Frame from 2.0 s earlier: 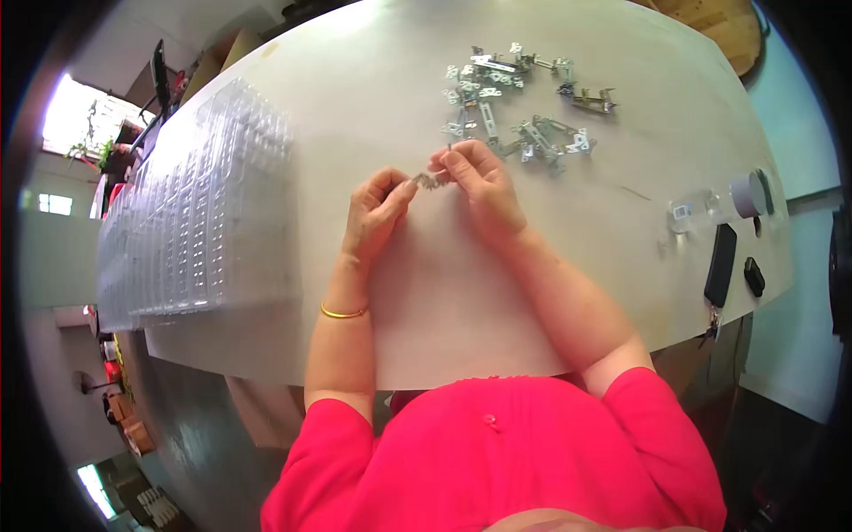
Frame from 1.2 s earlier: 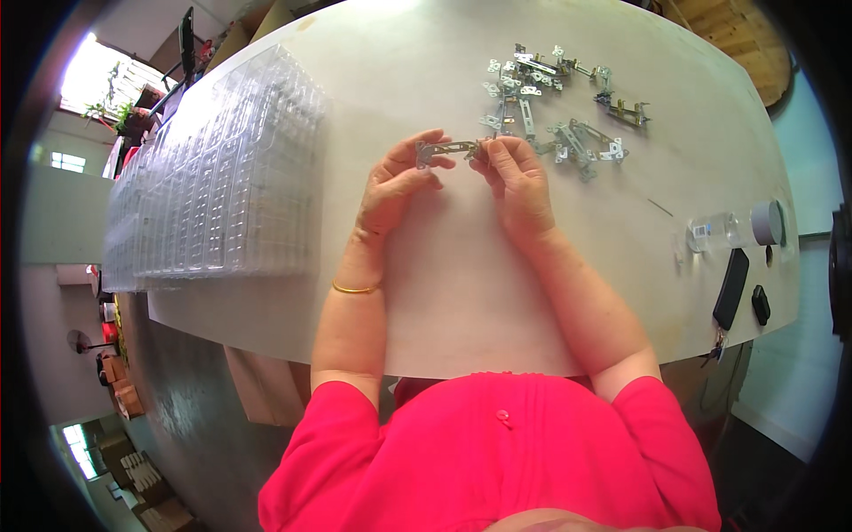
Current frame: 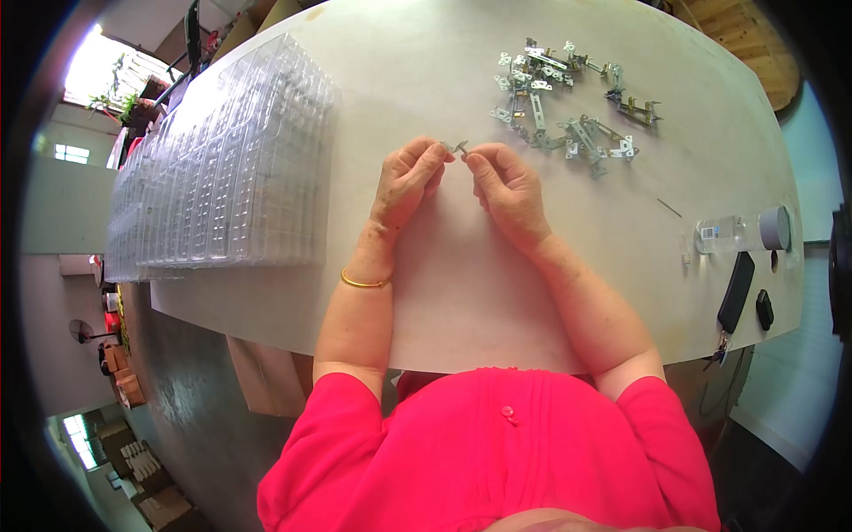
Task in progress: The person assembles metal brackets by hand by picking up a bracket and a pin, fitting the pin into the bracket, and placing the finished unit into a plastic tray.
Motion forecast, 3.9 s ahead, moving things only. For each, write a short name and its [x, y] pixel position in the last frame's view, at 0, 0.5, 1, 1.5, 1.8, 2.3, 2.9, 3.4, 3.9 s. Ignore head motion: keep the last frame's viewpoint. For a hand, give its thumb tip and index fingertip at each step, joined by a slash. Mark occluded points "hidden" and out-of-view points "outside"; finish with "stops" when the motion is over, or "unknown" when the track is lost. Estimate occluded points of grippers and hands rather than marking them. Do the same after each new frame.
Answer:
silver metal bracket: [451, 152] [459, 160] [476, 173] [447, 147] [450, 151] [478, 165] [484, 154] [466, 164] [481, 147]
thin metal pin: [465, 152] [467, 149] [496, 140] [468, 145] [470, 150] [475, 144] [501, 136] [486, 140] [494, 131]
left hand: [439, 145]/[451, 161] [453, 158]/[457, 167] [466, 165]/[466, 176] [432, 139]/[446, 157] [437, 145]/[449, 162] [467, 161]/[472, 169] [480, 161]/[472, 165] [472, 164]/[471, 152] [463, 175]/[476, 153]
right hand: [472, 159]/[466, 159] [473, 162]/[473, 152] [494, 153]/[495, 149] [474, 157]/[472, 158] [476, 159]/[473, 162] [491, 162]/[476, 153] [508, 144]/[500, 140] [491, 147]/[485, 143] [504, 134]/[497, 133]

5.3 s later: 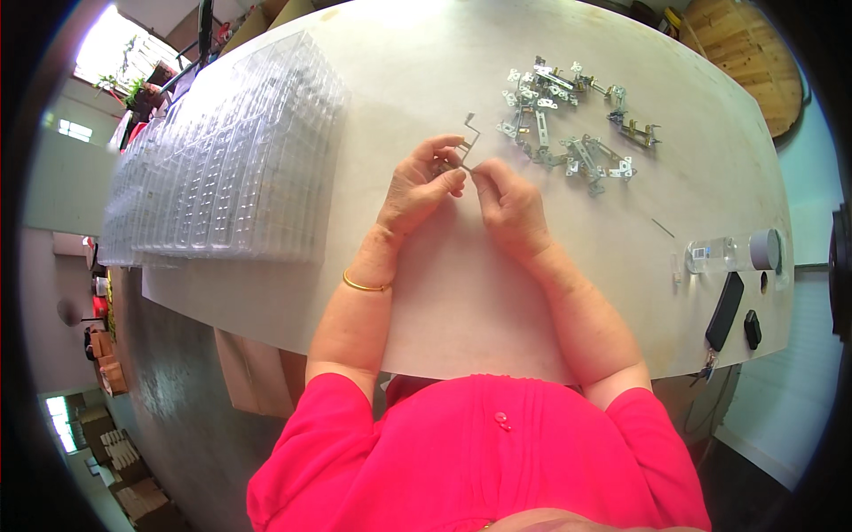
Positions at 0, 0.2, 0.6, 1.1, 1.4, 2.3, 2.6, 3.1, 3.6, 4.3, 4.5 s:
silver metal bracket: [466, 144] [473, 142] [492, 166] [499, 153] [480, 152] [155, 137] [169, 125] [178, 125] hidden hidden hidden
thin metal pin: [469, 169] [499, 140] [512, 143] [520, 138] [521, 139] [490, 168] [498, 176] [496, 176] [479, 184] [414, 277] [413, 276]
left hand: [463, 176]/[464, 142] [456, 170]/[463, 144] [477, 184]/[489, 166] [486, 175]/[479, 168] [462, 171]/[456, 165] [156, 128]/[149, 130] [163, 126]/[159, 127] [173, 128]/[167, 125] [157, 110]/[151, 119] [522, 160]/[520, 152] [572, 155]/[577, 150]
right hand: [478, 180]/[477, 175] [499, 156]/[495, 152] [517, 150]/[511, 147] [522, 147]/[518, 144] [524, 147]/[519, 144] [496, 177]/[493, 176] [504, 186]/[501, 181] [501, 185]/[499, 181] [487, 194]/[485, 190] [435, 275]/[436, 272] [433, 275]/[434, 274]

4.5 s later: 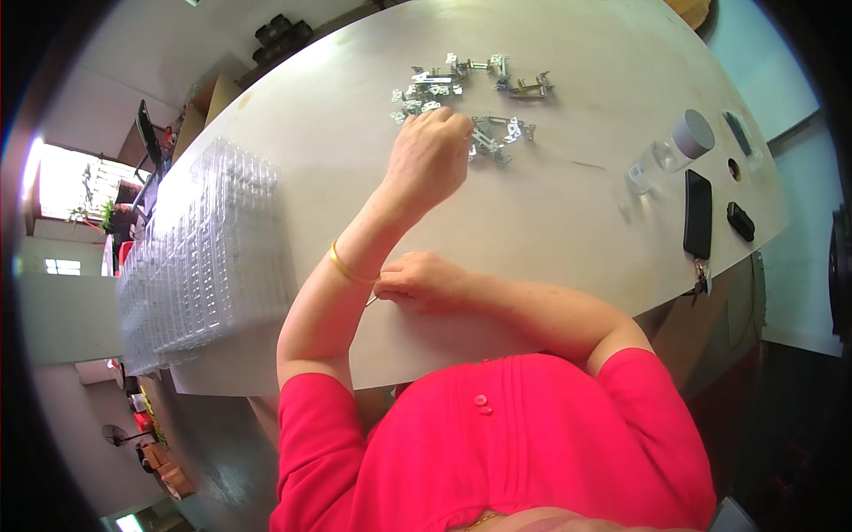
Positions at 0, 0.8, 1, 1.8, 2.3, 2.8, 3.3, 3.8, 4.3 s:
thin metal pin: [371, 301] [366, 301] [364, 301] [365, 298] [367, 297] [369, 289] [391, 251] [382, 178] [388, 185]
silver metal bracket: [487, 142] [485, 146] [488, 140] [457, 119] [463, 115] [426, 135] [359, 152] [369, 184] [372, 190]
left hand: [461, 142]/[464, 136] [466, 137]/[480, 138] [467, 137]/[481, 135] [451, 128]/[449, 124] [451, 134]/[449, 129] [420, 129]/[418, 128] [349, 154]/[371, 141] [363, 184]/[377, 186] [365, 190]/[371, 188]
right hand: [388, 294]/[388, 293] [379, 296]/[383, 294] [379, 295]/[381, 294] [381, 292]/[384, 292] [381, 293]/[377, 289] [381, 287]/[377, 287] [397, 253]/[397, 254] [389, 184]/[387, 188] [395, 192]/[393, 193]

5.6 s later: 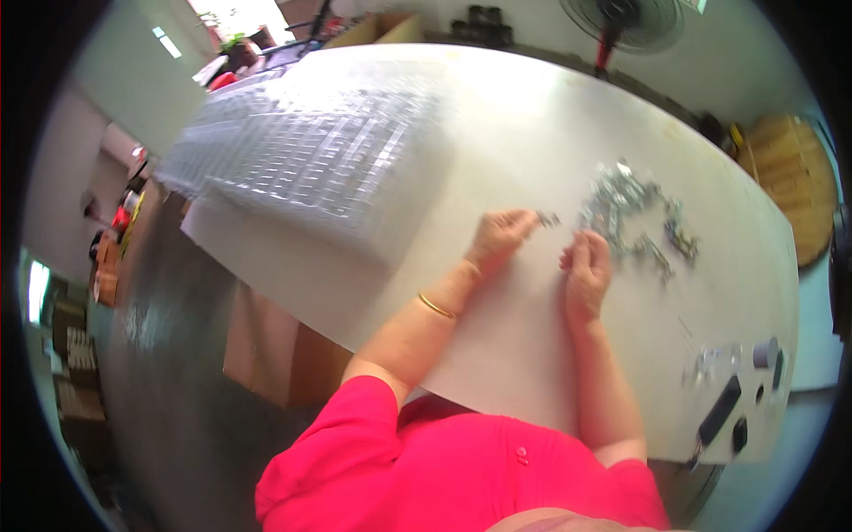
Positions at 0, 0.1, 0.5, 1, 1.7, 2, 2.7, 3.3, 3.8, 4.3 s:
thin metal pin: [582, 230] [566, 224] [556, 228] [551, 228] [555, 227] [567, 244] [583, 227] [570, 229] [552, 227] [551, 229]
silver metal bracket: [539, 221] [533, 211] [537, 219] [535, 219] [550, 240] [554, 255] [551, 228] [525, 217] [536, 223] [535, 226]
left hand: [533, 215]/[538, 226] [523, 207]/[532, 218] [529, 213]/[534, 223] [527, 216]/[530, 216] [537, 234]/[540, 233] [548, 251]/[552, 250] [516, 197]/[544, 209] [522, 202]/[538, 211] [534, 218]/[539, 232] [534, 225]/[536, 232]
right hand: [580, 238]/[576, 235] [566, 235]/[563, 234] [557, 238]/[552, 240] [553, 238]/[551, 241] [563, 238]/[553, 237] [582, 232]/[573, 232] [578, 233]/[573, 233] [569, 235]/[562, 235] [557, 238]/[550, 240] [555, 239]/[552, 241]

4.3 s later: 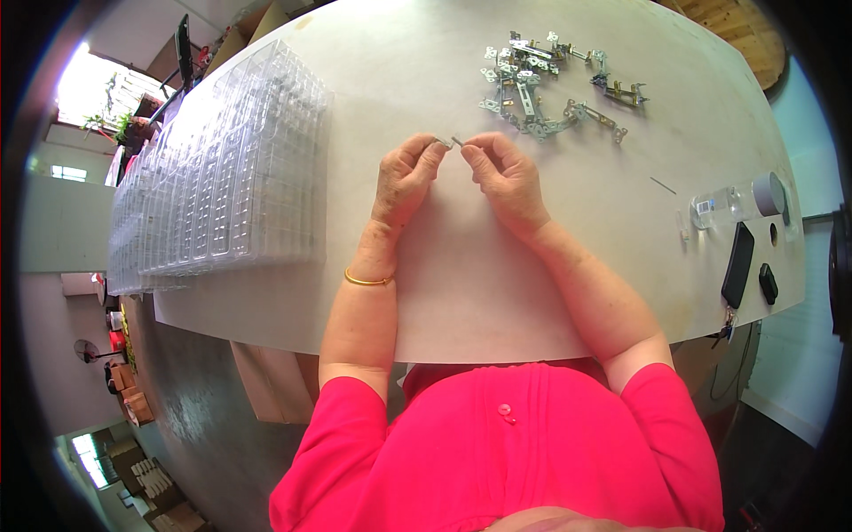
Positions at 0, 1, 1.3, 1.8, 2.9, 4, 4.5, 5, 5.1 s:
thin metal pin: [457, 141] [462, 135] [461, 139] [456, 140] [479, 127] [460, 147] [471, 126] [490, 129] [492, 126]
silver metal bracket: [442, 145] [439, 137] [443, 141] [459, 152] [457, 149] [458, 126] [453, 120] [479, 148] [478, 144]
left hand: [440, 146]/[447, 150] [427, 137]/[448, 147] [434, 140]/[452, 151] [452, 155]/[453, 158] [457, 157]/[454, 152] [458, 157]/[448, 129] [453, 148]/[447, 126] [475, 160]/[472, 144] [476, 157]/[470, 141]
right hand: [466, 150]/[465, 153] [473, 141]/[470, 147] [470, 147]/[467, 152] [478, 143]/[469, 142] [483, 134]/[477, 135] [470, 156]/[469, 151] [480, 137]/[478, 137] [497, 134]/[489, 130] [498, 134]/[490, 129]

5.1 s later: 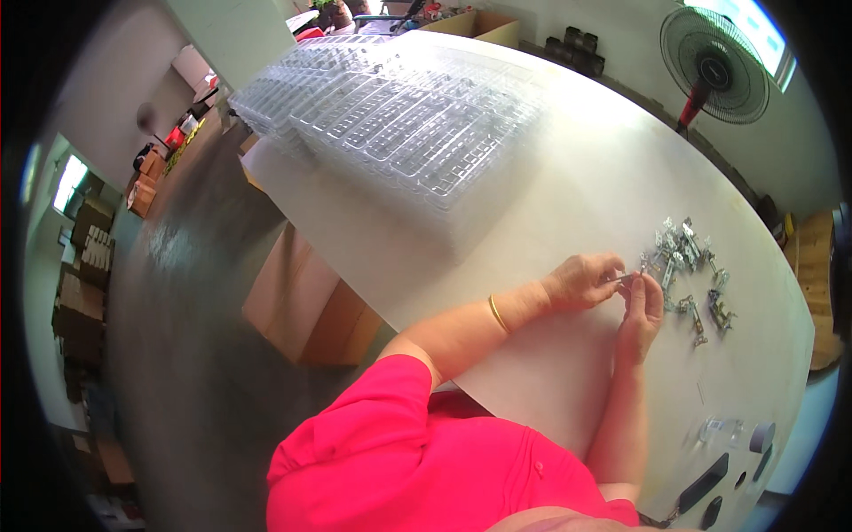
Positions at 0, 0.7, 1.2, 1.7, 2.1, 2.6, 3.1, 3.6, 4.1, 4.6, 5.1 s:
thin metal pin: [639, 274] [637, 272] [626, 273] [622, 278] [618, 279] [617, 285] [580, 278] hidden hidden hidden [564, 275]
silver metal bracket: [622, 278] [631, 209] [345, 76] [336, 89] [345, 94] [346, 100] hidden hidden hidden hidden hidden
silver metal bracket with brass stud: [695, 321] [695, 321] [695, 321] [695, 321] [695, 321] [695, 321] [695, 321] [695, 321] [695, 321] [707, 313] [699, 225]
left hand: [614, 286]/[619, 272] [619, 224]/[618, 215] [339, 79]/[341, 77] [329, 94]/[327, 94] [333, 97]/[334, 98] [335, 103]/[333, 104] [532, 155]/[536, 146] [666, 299]/[664, 296] [682, 307]/[688, 291] [694, 310]/[697, 305] [695, 212]/[685, 208]
right hand: [638, 282]/[636, 275] [634, 282]/[632, 277] [626, 283]/[625, 279] [621, 289]/[622, 283] [619, 289]/[617, 285] [616, 294]/[615, 289] [588, 288]/[590, 283] [570, 290]/[569, 279] [561, 291]/[555, 281] [558, 283]/[559, 276] [565, 289]/[564, 282]

